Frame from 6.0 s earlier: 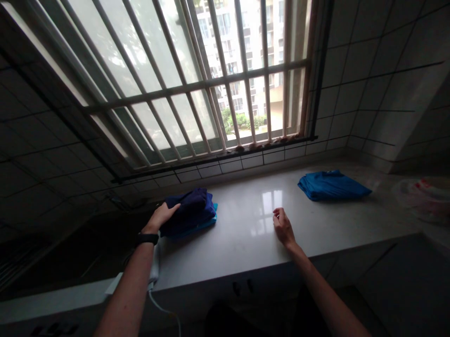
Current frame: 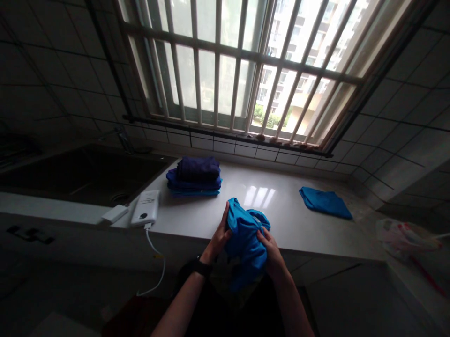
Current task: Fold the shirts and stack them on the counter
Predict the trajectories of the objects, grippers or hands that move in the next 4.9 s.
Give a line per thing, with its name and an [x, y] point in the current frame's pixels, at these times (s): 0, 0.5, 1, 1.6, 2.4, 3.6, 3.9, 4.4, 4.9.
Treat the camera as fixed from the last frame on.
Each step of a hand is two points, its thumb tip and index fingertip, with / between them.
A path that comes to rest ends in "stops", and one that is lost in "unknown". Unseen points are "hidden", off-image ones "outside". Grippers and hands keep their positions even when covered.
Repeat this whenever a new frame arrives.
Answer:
bright blue T-shirt with white print: [246, 241] [264, 250] [255, 249] [257, 224] [254, 233] [252, 213] [255, 230] stops
left hand: [233, 228]/[230, 204] [235, 228]/[238, 226] [205, 220]/[202, 201] [235, 232]/[235, 214] [232, 229]/[226, 236] unknown

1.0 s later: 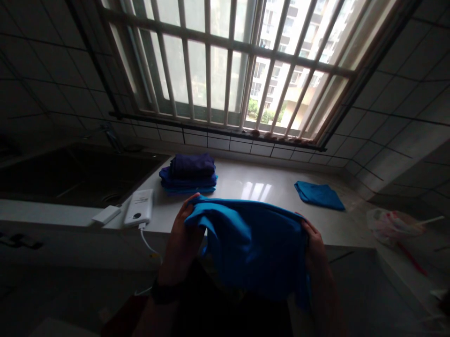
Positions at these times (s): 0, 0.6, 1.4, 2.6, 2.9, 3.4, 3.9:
bright blue T-shirt with white print: [252, 243] [254, 219] [251, 228] [248, 209] [252, 225] stops
left hand: [201, 217]/[197, 199] [232, 228]/[231, 210] [228, 225]/[223, 232] unknown
right hand: [300, 224]/[295, 219] [254, 239]/[257, 218] [285, 219]/[279, 215] [296, 177]/[288, 179] [277, 184]/[268, 185] [272, 196]/[273, 186] [260, 258]/[260, 253]

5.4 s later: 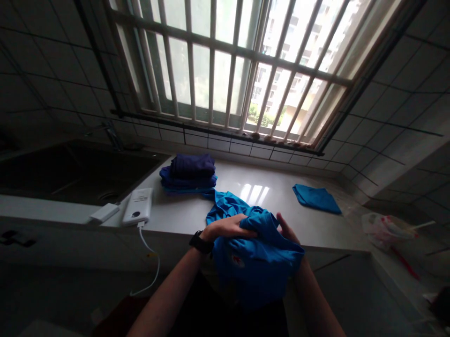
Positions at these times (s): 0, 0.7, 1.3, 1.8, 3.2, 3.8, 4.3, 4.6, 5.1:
bright blue T-shirt with white print: [255, 251] [259, 213] [244, 215] [244, 235] [247, 224] [246, 223] [241, 224] stops
left hand: [258, 237]/[264, 233] [204, 186]/[199, 184] [220, 204]/[219, 186] [227, 220]/[226, 211] [223, 209]/[222, 197] [222, 208]/[222, 197] [222, 209]/[222, 197] [223, 207]/[222, 198] [185, 202]/[188, 204]

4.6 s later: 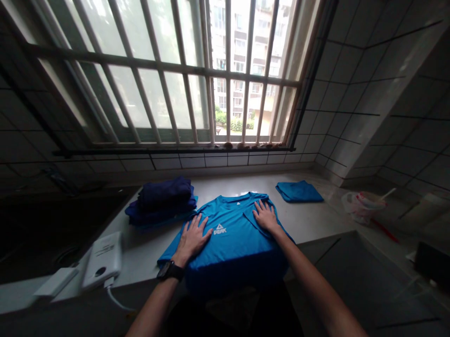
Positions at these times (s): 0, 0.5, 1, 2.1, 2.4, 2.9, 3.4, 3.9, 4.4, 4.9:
left hand: [210, 229]/[207, 218] [164, 237]/[169, 238] [223, 227]/[222, 217] [223, 219]/[222, 212] [226, 220]/[227, 215] [225, 220]/[225, 213] [222, 220]/[218, 210] [221, 220]/[218, 210] [222, 218]/[219, 211] [214, 207]/[214, 202]
right hand: [254, 211]/[255, 202] [256, 210]/[260, 202] [256, 210]/[259, 202] [258, 208]/[259, 203] [257, 210]/[252, 211] [249, 211]/[252, 202] [250, 207]/[255, 200] stops

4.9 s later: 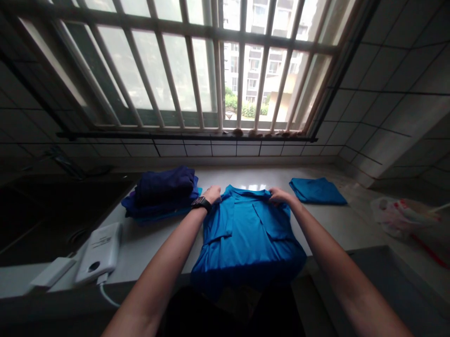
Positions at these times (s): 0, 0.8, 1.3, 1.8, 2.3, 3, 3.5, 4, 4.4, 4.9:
bright blue T-shirt with white print: [246, 236] [248, 240] [251, 235] [252, 238] [250, 235] [250, 236] [250, 230] [251, 225] [248, 222] [247, 224]
left hand: [219, 201]/[220, 196] [201, 273]/[211, 266] [209, 228]/[217, 215] [186, 267]/[199, 260] [210, 249]/[212, 234] [210, 249]/[214, 234] [211, 245]/[213, 230] [216, 235]/[215, 221] [217, 233]/[215, 219] [220, 237]/[220, 228]
right hand: [269, 203]/[267, 197] [298, 259]/[293, 255] [296, 224]/[287, 219] [322, 265]/[308, 261] [293, 248]/[301, 235] [296, 238]/[300, 230] [280, 232]/[284, 222] [279, 225]/[282, 214] [281, 223]/[284, 212] unknown

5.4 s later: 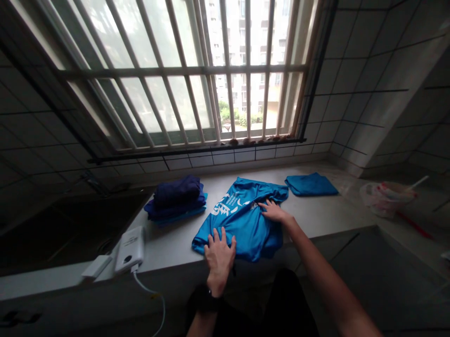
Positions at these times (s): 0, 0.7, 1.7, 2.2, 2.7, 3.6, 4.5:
bright blue T-shirt with white print: [243, 218] [249, 216] [247, 230] [247, 213] [238, 224] [239, 232] [242, 222]
left hand: [230, 236]/[223, 228] [227, 242]/[224, 229] [204, 256]/[218, 247] [224, 221]/[225, 212] [238, 246]/[230, 239] [204, 252]/[218, 241] [232, 217]/[230, 207]
right hand: [262, 214]/[258, 204] [262, 236]/[258, 224] [292, 263]/[277, 244] [254, 231]/[252, 219] [265, 224]/[255, 215] [263, 251]/[258, 255] [256, 223]/[255, 214]

